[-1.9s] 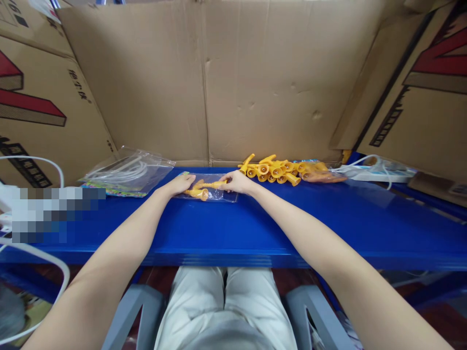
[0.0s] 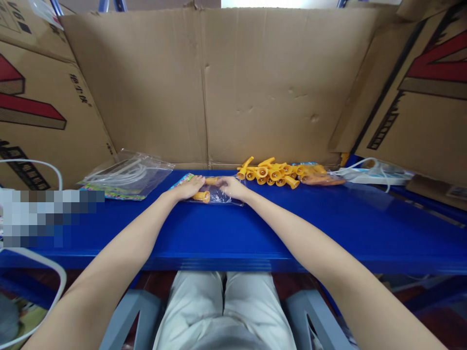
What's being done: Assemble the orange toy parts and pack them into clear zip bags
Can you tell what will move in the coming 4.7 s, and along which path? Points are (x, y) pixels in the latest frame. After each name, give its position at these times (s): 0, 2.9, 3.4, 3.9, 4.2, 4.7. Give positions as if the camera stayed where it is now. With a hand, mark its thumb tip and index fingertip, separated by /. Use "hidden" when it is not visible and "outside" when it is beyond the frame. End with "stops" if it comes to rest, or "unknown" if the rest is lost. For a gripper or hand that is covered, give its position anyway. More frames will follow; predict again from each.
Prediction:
orange toy horn: (199, 196) hidden hidden (190, 195) stops
orange toy horn: (209, 182) hidden hidden (201, 184) stops
orange toy horn: hidden (234, 186) (228, 183) (223, 184) (224, 185) (219, 182)
right hand: (223, 190)/(212, 187) (239, 183)/(235, 179) (235, 186)/(230, 184) (226, 187)/(225, 185) (227, 187)/(227, 185) (225, 183)/(224, 183)

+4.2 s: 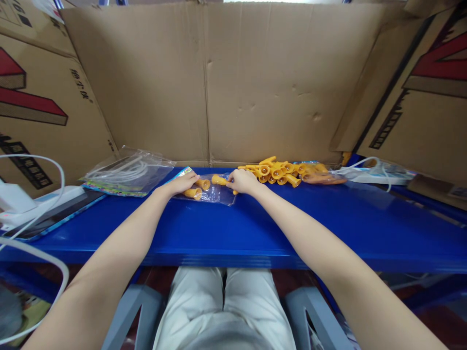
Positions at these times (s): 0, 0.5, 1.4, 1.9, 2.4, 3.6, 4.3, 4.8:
orange toy horn: (225, 183) (220, 179) (212, 176) (213, 178) (211, 180) (216, 178) (209, 175) (209, 176)
left hand: (199, 176)/(198, 182) (194, 172)/(194, 172) (196, 171)/(196, 167) (197, 171)/(197, 167) (200, 175)/(201, 172) (203, 181)/(200, 183) (195, 179)/(193, 180) (198, 179)/(194, 180)
right hand: (228, 185)/(228, 183) (226, 181)/(225, 181) (224, 176)/(228, 173) (225, 180)/(229, 177) (215, 192)/(207, 186) (248, 169)/(244, 167) (249, 168)/(249, 163) (233, 156)/(237, 150)

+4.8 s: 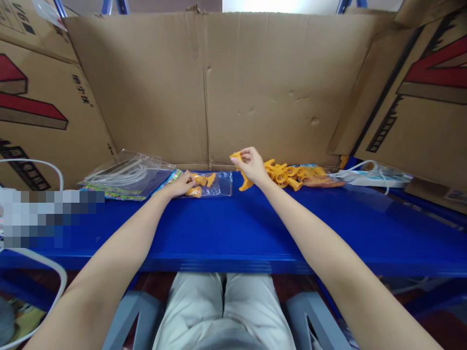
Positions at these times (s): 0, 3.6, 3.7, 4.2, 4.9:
orange toy horn: (243, 170) hidden (207, 182) stops
orange toy horn: hidden (257, 172) (257, 172) (257, 173) (252, 163)
right hand: (233, 159)/(236, 153) (254, 169)/(250, 168) (258, 172)/(256, 170) (257, 179)/(258, 176) (250, 163)/(252, 159)

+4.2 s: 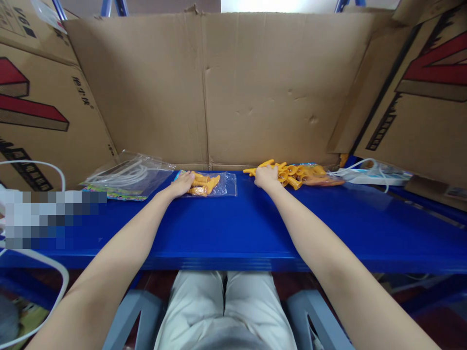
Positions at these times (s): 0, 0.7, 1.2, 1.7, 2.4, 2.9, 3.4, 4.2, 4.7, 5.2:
clear zip bag with colorful header: (207, 184) (207, 185) (207, 184) (207, 185) (209, 185) (211, 187) (211, 186) (215, 188) stops
orange toy horn: (257, 172) (252, 162) (238, 180) (244, 185) (239, 187) (232, 184) (231, 182) (233, 185) (219, 185) (219, 187)
left hand: (193, 174)/(193, 172) (194, 175)/(193, 173) (194, 174)/(194, 174) (196, 174)/(196, 174) (200, 175)/(201, 176) (203, 175)/(204, 177) (204, 174)/(206, 177) (206, 170)/(216, 178) (209, 169)/(217, 180) (210, 175)/(213, 181)
right hand: (257, 178)/(257, 175) (250, 162)/(251, 159) (234, 184)/(231, 178) (247, 189)/(243, 185) (245, 193)/(244, 189) (243, 186)/(242, 186) (241, 183)/(240, 183) (238, 188)/(237, 187) (228, 188)/(223, 184) (228, 186)/(230, 183)

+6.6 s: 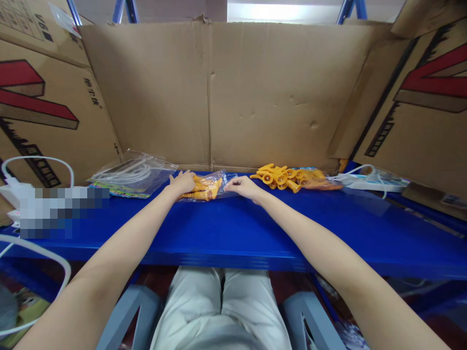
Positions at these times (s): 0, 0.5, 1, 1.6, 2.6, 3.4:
clear zip bag with colorful header: (205, 187) (216, 192) (220, 196) (221, 199) (219, 202) hidden
orange toy horn: (208, 184) (221, 189) (227, 195) (230, 198) (228, 200) hidden
left hand: (196, 185)/(198, 178) (210, 188)/(212, 182) (214, 182)/(206, 182) (213, 180)/(209, 179) (200, 180)/(202, 183) (197, 170)/(199, 160)
right hand: (224, 189)/(225, 190) (250, 177)/(247, 179) (239, 178)/(241, 178) (244, 181)/(240, 178) (218, 183)/(223, 183) unknown

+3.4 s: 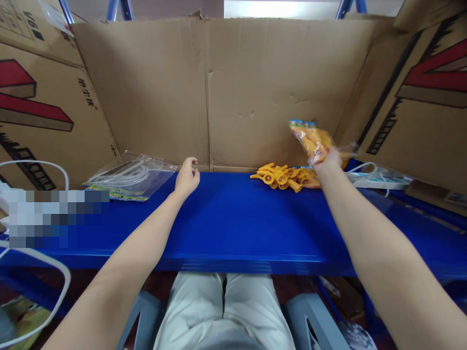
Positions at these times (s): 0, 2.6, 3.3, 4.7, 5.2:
clear zip bag with green header: (135, 179) (135, 180) (152, 180) (199, 178) (199, 178)
orange toy horn: hidden hidden (263, 176) (254, 176) (252, 167)
left hand: (196, 171)/(198, 161) (191, 178)/(191, 167) (182, 186)/(178, 182) (204, 188)/(202, 183) (203, 188)/(203, 187)

